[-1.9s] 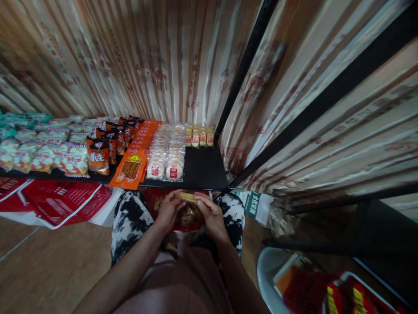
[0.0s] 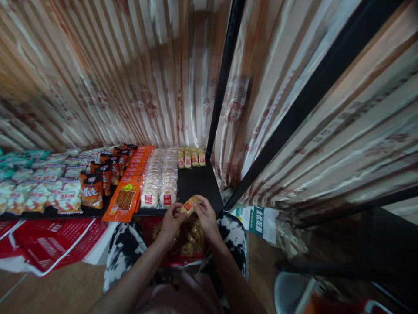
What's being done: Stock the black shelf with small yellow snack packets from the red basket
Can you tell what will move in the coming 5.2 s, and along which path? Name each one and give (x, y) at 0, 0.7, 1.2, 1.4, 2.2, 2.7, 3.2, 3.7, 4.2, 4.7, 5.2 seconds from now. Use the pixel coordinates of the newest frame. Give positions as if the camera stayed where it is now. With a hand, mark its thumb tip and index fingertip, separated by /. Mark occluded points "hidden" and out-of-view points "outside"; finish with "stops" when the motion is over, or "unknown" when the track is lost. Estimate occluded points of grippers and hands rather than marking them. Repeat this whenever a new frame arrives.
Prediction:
small yellow snack packet: (189, 206) (194, 199) (196, 195) (197, 191) (197, 173) (197, 167) (196, 163) stops
left hand: (188, 214)/(183, 207) (194, 211)/(191, 205) (194, 203)/(194, 200) (196, 201)/(195, 196) (196, 182)/(198, 177) (196, 174)/(196, 169) (196, 172)/(195, 167) (197, 171)/(198, 166) (195, 174)/(198, 173) (194, 190)/(199, 190) (190, 221)/(195, 211)
right hand: (195, 203)/(195, 197) (197, 200)/(196, 197) (200, 199)/(198, 192) (200, 197)/(200, 189) (199, 181)/(200, 173) (200, 174)/(200, 167) (198, 173)/(199, 164) (198, 174)/(197, 167) (198, 175)/(196, 169) (197, 191)/(192, 186) (190, 217)/(186, 206)

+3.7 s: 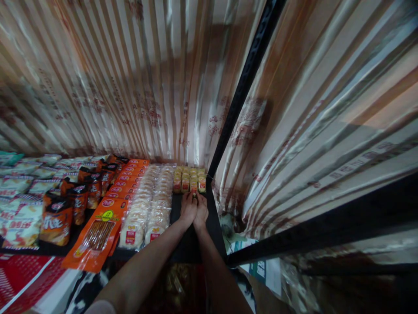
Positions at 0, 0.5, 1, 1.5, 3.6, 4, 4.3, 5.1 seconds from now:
left hand: (195, 199)/(196, 192) (192, 204)/(196, 202) (189, 228)/(195, 227) (180, 278)/(188, 262) (156, 295)/(159, 290) (157, 288)/(156, 282) (153, 289)/(154, 279) (156, 306)/(159, 290)
right hand: (195, 202)/(195, 192) (196, 205)/(193, 196) (192, 229)/(187, 220) (181, 269)/(177, 250) (152, 286)/(154, 281) (153, 293)/(151, 290) (160, 293)/(156, 283) (165, 282)/(165, 275)

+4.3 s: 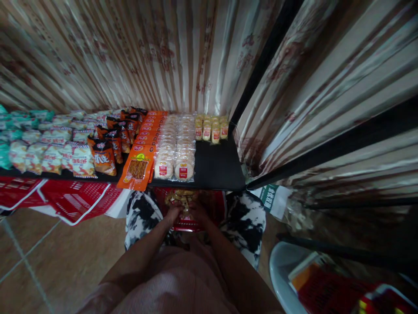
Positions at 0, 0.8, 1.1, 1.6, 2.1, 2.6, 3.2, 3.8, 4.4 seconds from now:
small yellow snack packet: hidden (190, 204) (191, 204) (190, 211) (192, 214) (194, 212) (195, 209) (196, 207) (206, 193)
left hand: (185, 207)/(184, 203) (189, 214)/(190, 207) (186, 215)/(186, 202) (181, 217)/(183, 205) (184, 217)/(184, 215) (187, 215)/(187, 214) (186, 205)/(184, 200) (193, 200)/(194, 197) (207, 189)/(207, 185)
right hand: (190, 211)/(186, 205) (194, 203)/(193, 200) (196, 204)/(194, 200) (196, 208)/(195, 206) (200, 204)/(197, 208) (199, 207)/(197, 205) (199, 207)/(200, 208) (197, 214)/(195, 206) (204, 202)/(208, 195)

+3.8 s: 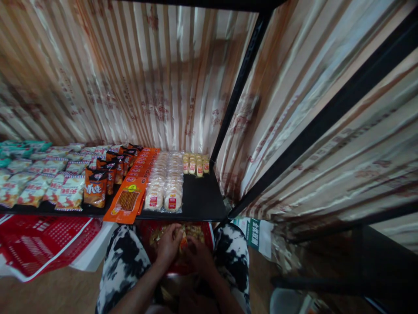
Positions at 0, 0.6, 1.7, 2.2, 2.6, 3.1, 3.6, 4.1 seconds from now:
small yellow snack packet: (183, 240) (192, 223) (208, 189) (211, 180) (211, 173) (209, 168) stops
left hand: (180, 231)/(181, 228) (193, 218)/(193, 214) (209, 189)/(208, 184) (203, 183)/(205, 179) (203, 182)/(204, 176) stops
right hand: (184, 247)/(182, 239) (191, 233)/(194, 226) (208, 200)/(208, 191) (209, 183)/(212, 179) (209, 176)/(214, 172) (207, 172)/(211, 168) stops

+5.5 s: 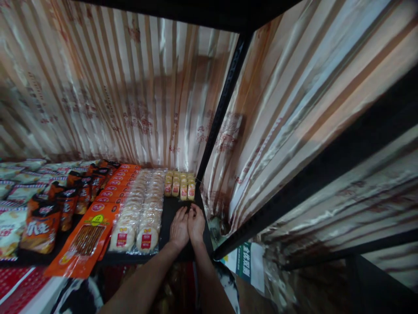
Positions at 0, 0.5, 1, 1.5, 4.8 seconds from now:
left hand: (188, 220)/(190, 211) (186, 251)/(187, 238) (161, 307)/(167, 283) outside unknown
right hand: (193, 210)/(191, 205) (187, 237)/(184, 229) (166, 284)/(159, 277) (154, 302)/(149, 309) (157, 284)/(160, 279)

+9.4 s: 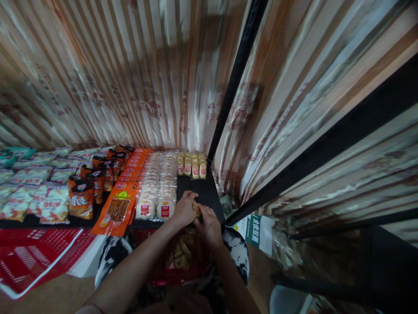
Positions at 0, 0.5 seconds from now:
small yellow snack packet: (197, 209) (194, 194)
left hand: (193, 207)/(198, 196) (193, 201)/(191, 187)
right hand: (196, 215)/(195, 204) (195, 201)/(195, 195)

